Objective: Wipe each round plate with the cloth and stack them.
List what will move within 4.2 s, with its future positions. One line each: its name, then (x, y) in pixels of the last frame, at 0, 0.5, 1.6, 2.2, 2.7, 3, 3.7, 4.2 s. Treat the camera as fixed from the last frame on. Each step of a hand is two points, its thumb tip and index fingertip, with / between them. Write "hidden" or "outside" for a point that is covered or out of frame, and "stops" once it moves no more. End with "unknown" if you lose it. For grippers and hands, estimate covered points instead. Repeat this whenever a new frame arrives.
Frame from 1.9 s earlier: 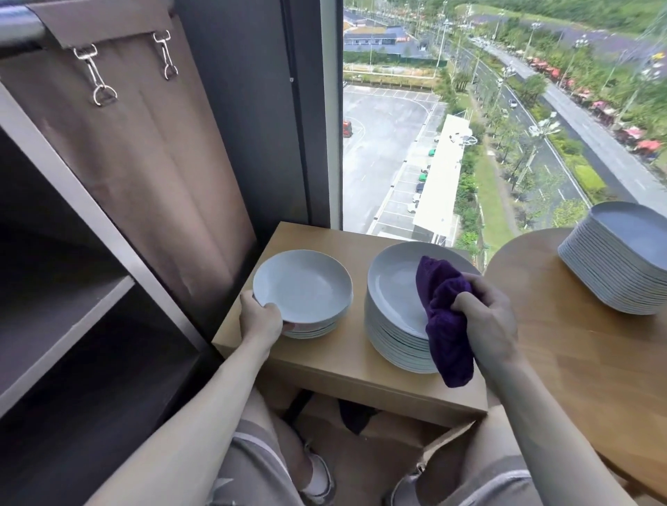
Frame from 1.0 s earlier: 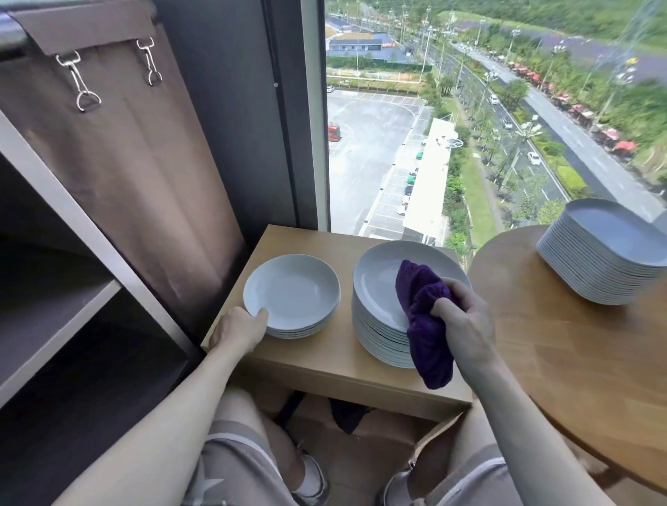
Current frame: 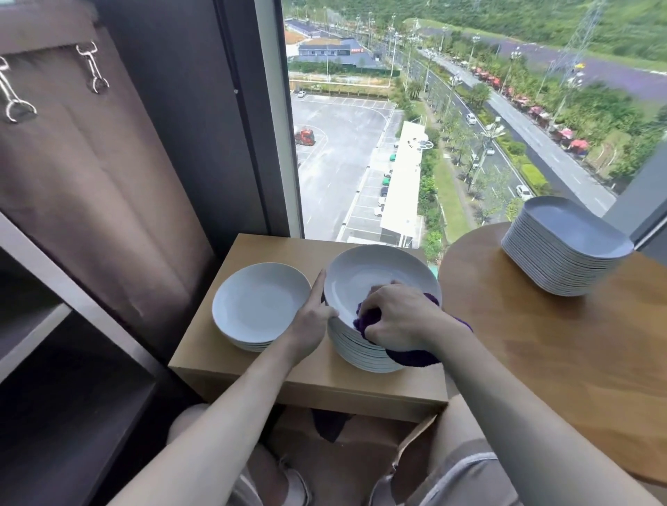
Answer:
purple cloth: (401, 339) (365, 318) (363, 317) (422, 313) (360, 313) (377, 291) (365, 316) (402, 302)
right hand: (367, 322)/(358, 324) (338, 299)/(329, 294) (343, 306)/(338, 297) (394, 299)/(398, 295) (341, 302)/(335, 287) (353, 279)/(355, 257) (343, 304)/(339, 286) (379, 279)/(387, 264)

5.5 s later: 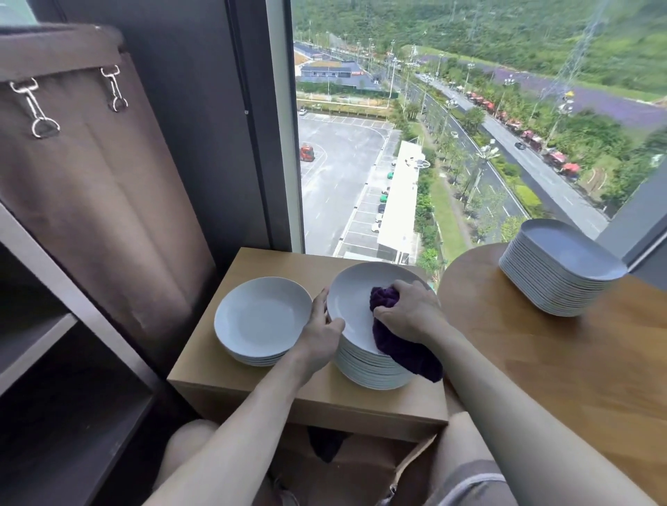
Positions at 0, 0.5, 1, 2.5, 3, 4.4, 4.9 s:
purple cloth: (399, 336) (428, 354) (424, 367) (375, 355) (381, 362) (371, 310) (379, 337)
round white plate: (379, 307) (381, 307) (384, 301) (251, 306) (264, 314) stops
left hand: (340, 318)/(331, 284) (341, 320)/(331, 331) (346, 300)/(338, 305) (215, 327)/(218, 313) (228, 341)/(232, 339) (352, 323)/(335, 285) (350, 329)/(333, 285)
right hand: (378, 307)/(387, 298) (425, 318)/(423, 317) (428, 331)/(421, 321) (377, 319)/(375, 306) (381, 325)/(381, 313) (353, 304)/(351, 281) (371, 335)/(353, 328)

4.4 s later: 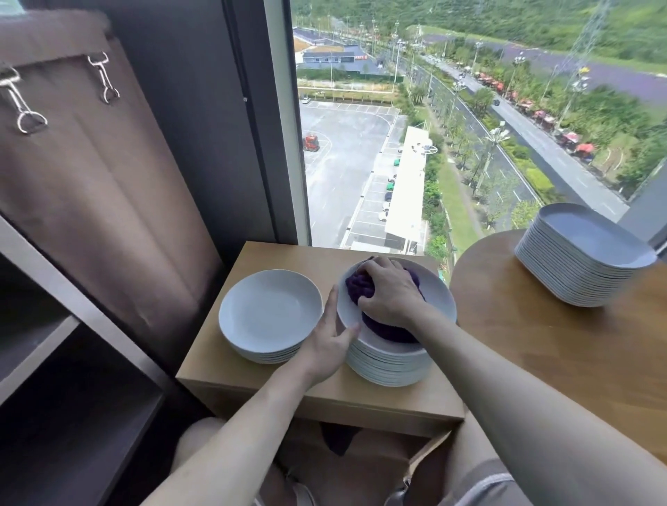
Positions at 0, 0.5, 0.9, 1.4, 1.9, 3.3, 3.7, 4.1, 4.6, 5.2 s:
purple cloth: (380, 305) (390, 333) (414, 308) (371, 323) (446, 325) (423, 293) (379, 322) (447, 326) (397, 307) (428, 332)
left hand: (361, 319)/(342, 279) (360, 326)/(340, 280) (355, 327)/(343, 282) (356, 326)/(341, 283) (355, 328)/(344, 281) (353, 328)/(344, 283) (356, 333)/(344, 283) (353, 326)/(348, 279) (349, 328)/(349, 280) (352, 325)/(358, 285)
right hand: (361, 299)/(359, 275) (381, 332)/(362, 324) (394, 294)/(394, 280) (358, 314)/(343, 291) (425, 317)/(429, 321) (387, 286)/(392, 278) (360, 321)/(351, 314) (429, 312)/(434, 322) (364, 300)/(359, 290) (404, 312)/(407, 323)

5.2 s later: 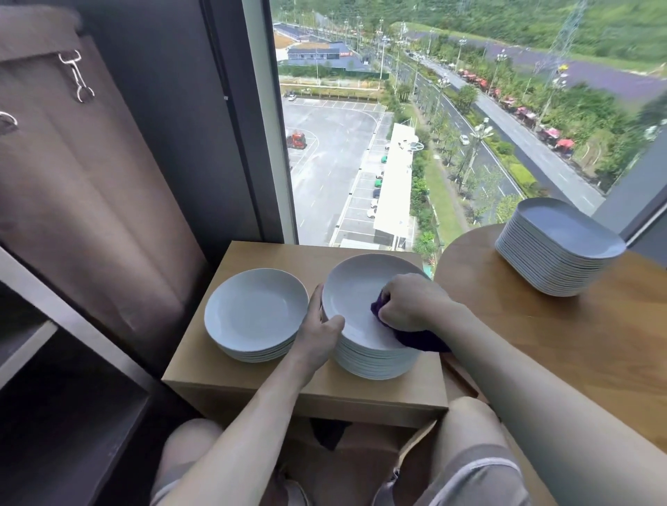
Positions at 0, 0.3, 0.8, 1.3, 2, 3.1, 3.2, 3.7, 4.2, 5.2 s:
purple cloth: (412, 326) (417, 313) (420, 344) (417, 356) (391, 355) (387, 362) (397, 355) (423, 333) (383, 302) (402, 296)
round white plate: (376, 302) (376, 302) (378, 300) (369, 292) (257, 291) (256, 306) stops
left hand: (338, 322)/(343, 282) (343, 315)/(313, 293) (334, 316)/(327, 328) (319, 298)/(324, 287) (212, 325)/(220, 307) (223, 327)/(193, 316) (237, 312)/(221, 295) (333, 320)/(332, 286) (334, 325)/(342, 285) (336, 321)/(333, 284)
right hand: (388, 308)/(392, 317) (396, 293)/(396, 298) (409, 312)/(399, 304) (411, 329)/(399, 315) (386, 331)/(375, 310) (384, 338)/(376, 318) (396, 332)/(388, 310) (420, 316)/(420, 294) (360, 280)/(363, 269) (372, 285)/(376, 282)

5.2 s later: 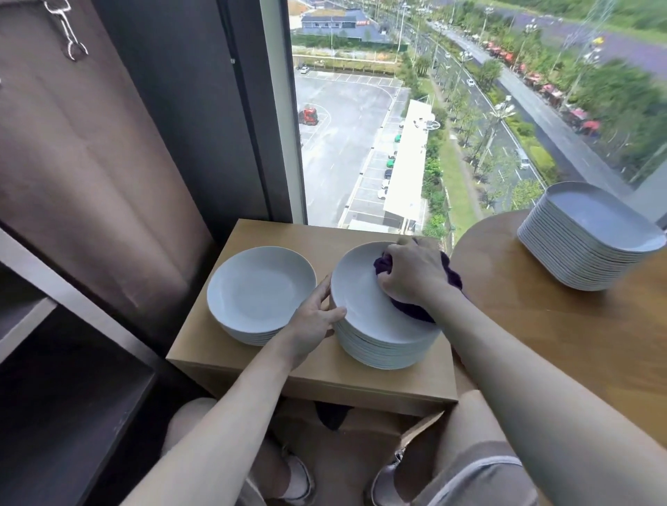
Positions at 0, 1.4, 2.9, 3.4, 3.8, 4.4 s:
purple cloth: (417, 284) (377, 307) (440, 303) (404, 275) (411, 306) (439, 304)
left hand: (345, 308)/(344, 269) (348, 300)/(341, 269) (344, 308)/(338, 272) (341, 311)/(345, 272) (343, 311)/(347, 273) (347, 299)/(332, 274)
right hand: (385, 272)/(389, 268) (339, 283)/(340, 285) (390, 310)/(390, 308) (358, 273)/(361, 264) (361, 314)/(368, 312) (397, 298)/(405, 292)

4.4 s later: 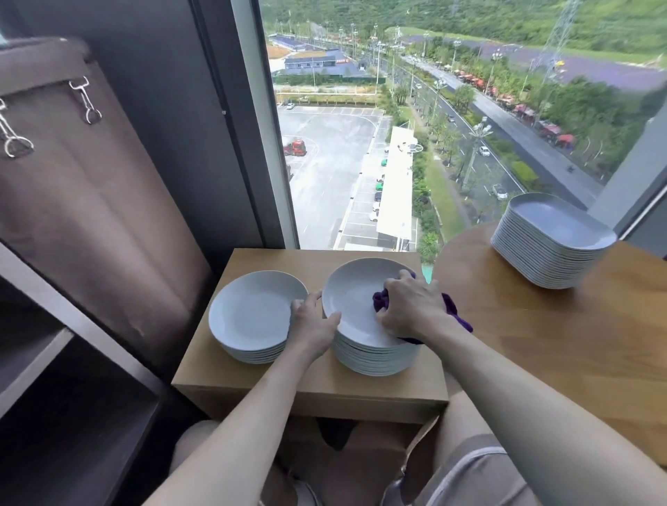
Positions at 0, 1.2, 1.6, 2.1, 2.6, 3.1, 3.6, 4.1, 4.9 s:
purple cloth: (419, 310) (400, 335) (401, 335) (401, 336) (408, 330) (383, 337) (384, 341) (388, 342) (400, 321)
round white plate: (375, 302) (377, 300) (375, 299) (373, 297) (344, 281) (253, 291) (254, 306) stops
left hand: (337, 312)/(322, 291) (328, 308)/(331, 319) (329, 305)/(327, 314) (326, 300)/(330, 312) (294, 296)/(304, 281) (216, 321)/(219, 299) (215, 330)/(220, 320) (226, 335)/(217, 332) (335, 327)/(335, 290)
right hand: (381, 307)/(389, 301) (387, 322)/(391, 308) (388, 322)/(390, 308) (386, 324)/(390, 313) (396, 319)/(398, 302) (371, 326)/(374, 310) (371, 332)/(374, 316) (376, 332)/(377, 319) (385, 308)/(389, 296)

